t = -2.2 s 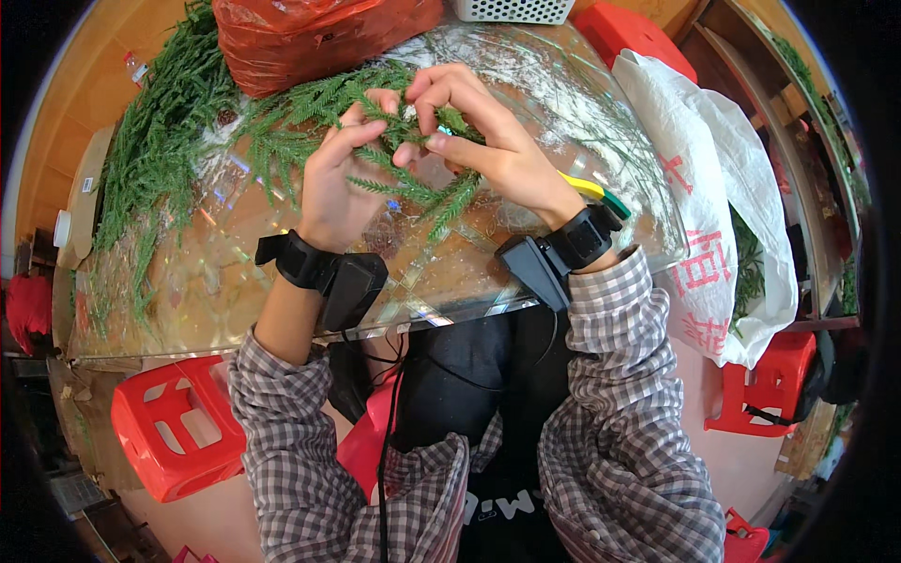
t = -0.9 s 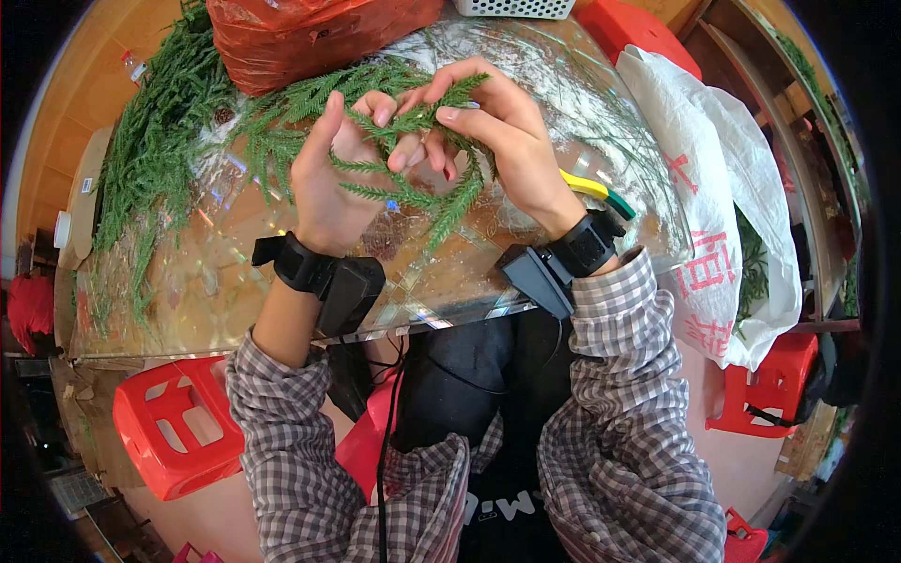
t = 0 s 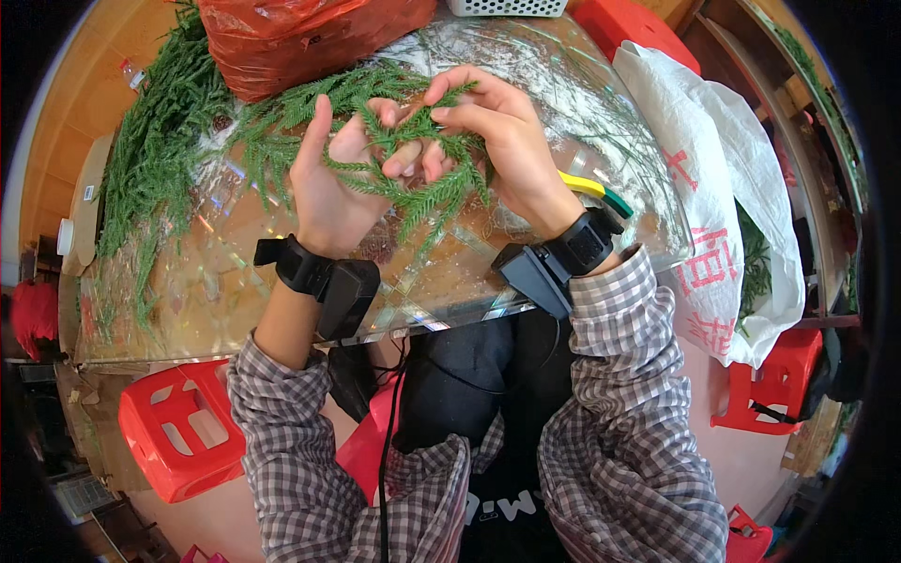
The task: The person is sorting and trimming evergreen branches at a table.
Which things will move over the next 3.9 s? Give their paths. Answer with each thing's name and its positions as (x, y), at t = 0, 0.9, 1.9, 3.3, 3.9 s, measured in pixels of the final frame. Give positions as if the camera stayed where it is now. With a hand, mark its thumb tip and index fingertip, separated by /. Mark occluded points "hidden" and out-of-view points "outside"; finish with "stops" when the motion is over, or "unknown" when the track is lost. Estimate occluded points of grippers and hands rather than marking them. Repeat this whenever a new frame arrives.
thin evergreen sprig: (421, 162) (358, 166) (670, 218) hidden hidden
left hand: (321, 93)/(386, 125) (224, 109)/(312, 111) (280, 126)/(391, 135) (483, 96)/(518, 107) (423, 90)/(450, 96)
right hand: (440, 108)/(431, 99) (387, 135)/(376, 104) (721, 238)/(728, 201) (771, 222)/(769, 219) (775, 250)/(776, 248)

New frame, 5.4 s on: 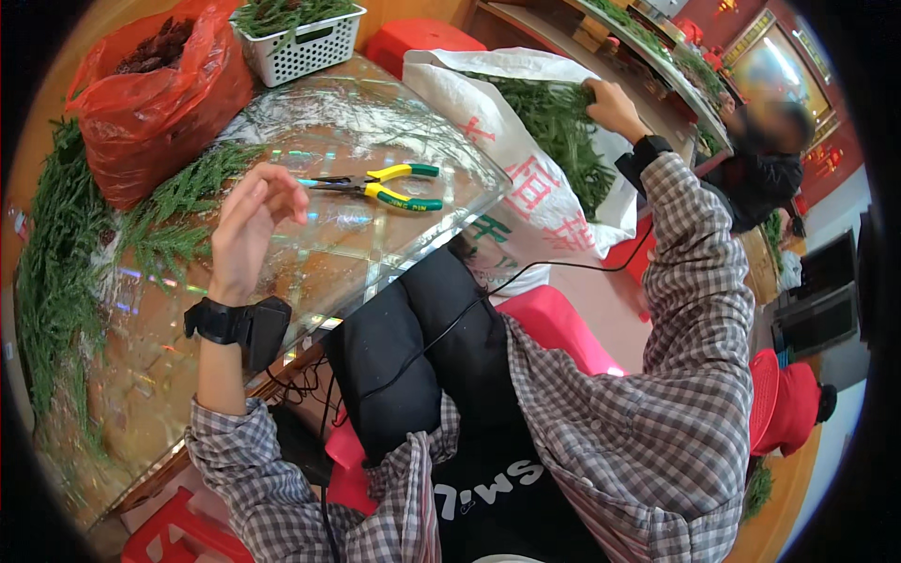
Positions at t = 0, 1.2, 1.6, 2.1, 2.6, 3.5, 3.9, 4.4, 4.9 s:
branched evergreen sprig: (570, 106) (441, 38) (319, 12) (293, 11) (229, 47) (226, 152) (223, 159) (235, 163) (235, 166)
small clump of evergreen sprigs: hidden hidden (322, 62) (290, 100) stops
left hand: (259, 185)/(289, 185) (262, 186)/(291, 182) (255, 159)/(284, 155) (213, 189)/(239, 180) (179, 188)/(202, 175) (217, 164)/(215, 164) (216, 164)/(211, 167) (232, 169)/(222, 168) (231, 167)/(221, 167)
right hand: (590, 105)/(584, 86) outside (337, 12)/(339, 19) (314, 10)/(321, 10) (256, 47)/(250, 34) (233, 147)/(236, 143) (232, 137)/(232, 151) (237, 153)/(239, 164) (247, 157)/(241, 159)

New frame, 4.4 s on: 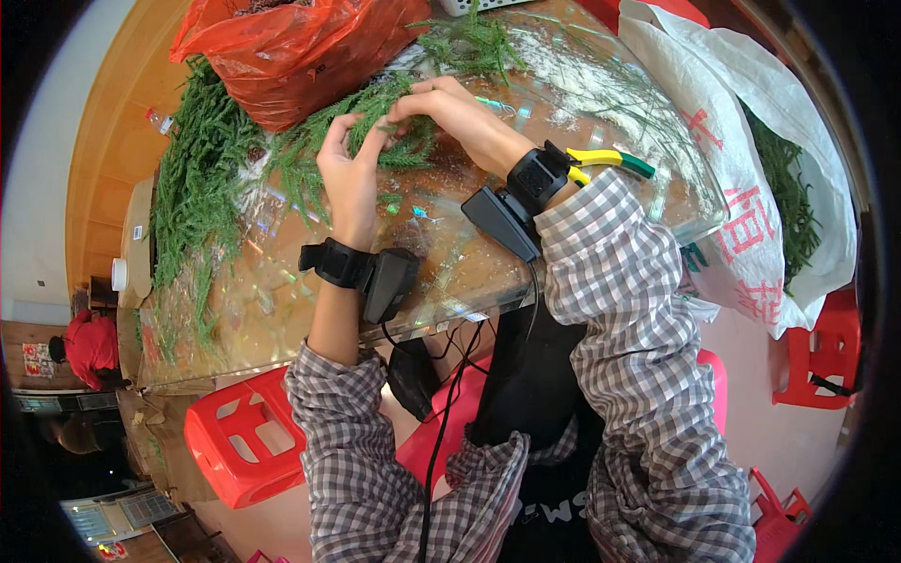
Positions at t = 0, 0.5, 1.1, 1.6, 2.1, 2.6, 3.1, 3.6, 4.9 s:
left hand: (385, 123)/(374, 118) (385, 120)/(373, 115) (360, 117)/(374, 119) (365, 120)/(373, 120) (380, 121)/(372, 113) (387, 119)/(372, 107) (389, 116)/(376, 103) (376, 113)/(389, 115) (356, 119)/(373, 122)
right hand: (386, 109)/(394, 120) (404, 114)/(400, 111) (423, 86)/(409, 84) (424, 88)/(405, 80) (399, 88)/(396, 77) (404, 97)/(401, 86) (397, 101)/(401, 95) (398, 106)/(395, 91) (391, 114)/(396, 86)

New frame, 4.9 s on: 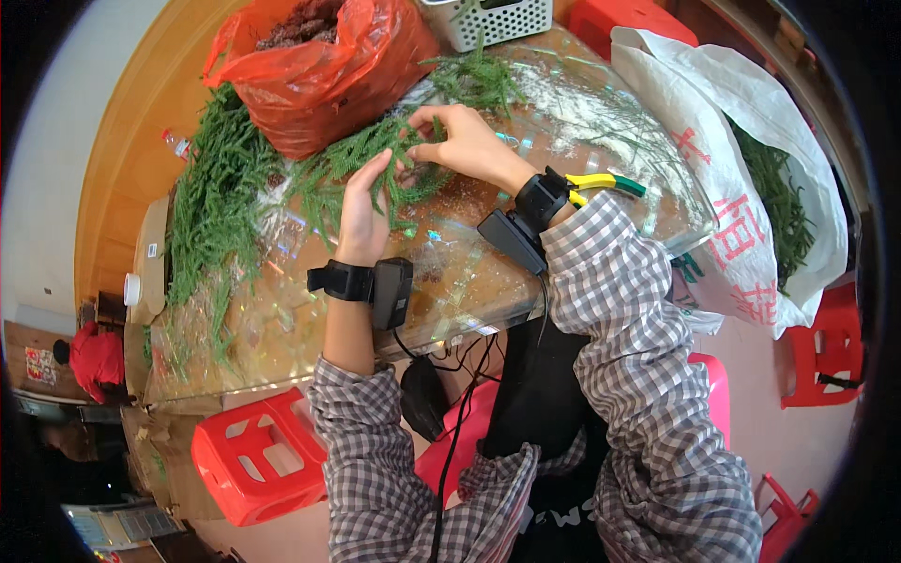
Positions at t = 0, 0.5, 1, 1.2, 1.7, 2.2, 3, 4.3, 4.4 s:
branched evergreen sprig: (398, 158) (357, 174) (279, 197) (279, 209) (293, 227) (315, 213) (358, 165) (367, 168) (367, 167)
brown pine cone: hidden hidden hidden hidden hidden hidden (368, 131) (385, 159) (385, 159)
left hand: (382, 153)/(396, 157) (351, 170)/(364, 171) (280, 207)/(300, 208) (277, 222)/(297, 222) (287, 245)/(306, 244) (311, 229)/(331, 234) (337, 163)/(348, 165) (349, 159)/(358, 148) (350, 159)/(358, 149)
right hand: (411, 149)/(414, 126) (290, 53)/(327, 82) (243, 68)/(249, 58) (259, 48)/(270, 39) (312, 0)/outside (269, 9)/outside (387, 126)/(371, 110) (389, 173)/(380, 141) (389, 174)/(380, 143)

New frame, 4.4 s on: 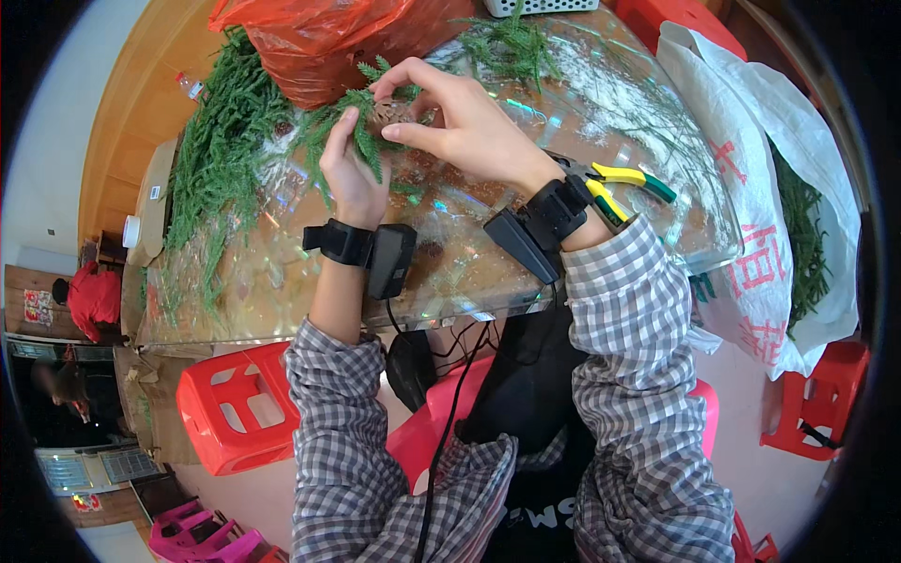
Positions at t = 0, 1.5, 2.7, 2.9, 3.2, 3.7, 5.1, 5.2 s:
branched evergreen sprig: (369, 121) (390, 110) (386, 117) (387, 116) (379, 119) (379, 121) (420, 100) (426, 100)
brown pine cone: (389, 114) (434, 91) (417, 98) (420, 100) (418, 106) (418, 109) hidden hidden
left hand: (350, 110)/(361, 99) (388, 106)/(384, 98) (368, 106)/(382, 107) (370, 107)/(383, 110) (356, 102)/(377, 111) (369, 102)/(378, 137) (434, 116)/(430, 113) (446, 123)/(436, 121)
right hand: (390, 132)/(385, 94) (430, 98)/(430, 69) (415, 115)/(417, 83) (417, 117)/(418, 83) (416, 122)/(412, 85) (419, 121)/(408, 86) (428, 78)/(424, 59) (437, 77)/(432, 56)

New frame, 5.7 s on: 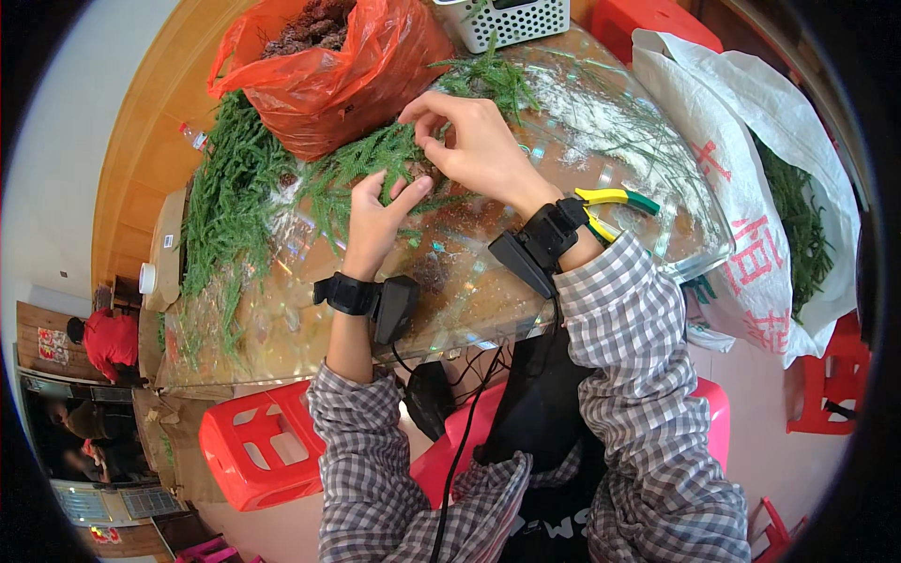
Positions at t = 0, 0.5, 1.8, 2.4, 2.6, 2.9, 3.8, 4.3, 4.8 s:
branched evergreen sprig: (408, 169) (435, 205) (429, 229) (428, 230) (425, 233) (417, 234) (419, 234) (409, 245) (403, 238)
brown pine cone: (421, 172) (440, 209) (422, 218) (413, 215) (408, 216) (395, 218) (398, 220) (382, 225) (384, 224)
left hand: (430, 180)/(407, 193) (440, 220)/(414, 214) (405, 189)/(417, 208) (395, 178)/(410, 190) (392, 172)/(418, 184) (385, 174)/(420, 185) (390, 176)/(415, 184) (381, 185)/(410, 199) (373, 173)/(407, 190)
right hand: (430, 139)/(410, 117) (454, 182)/(444, 176) (436, 183)/(432, 178) (427, 183)/(425, 174) (422, 185)/(420, 175) (410, 182)/(414, 176) (412, 177)/(418, 174) (408, 189)/(412, 191) (406, 182)/(387, 177)

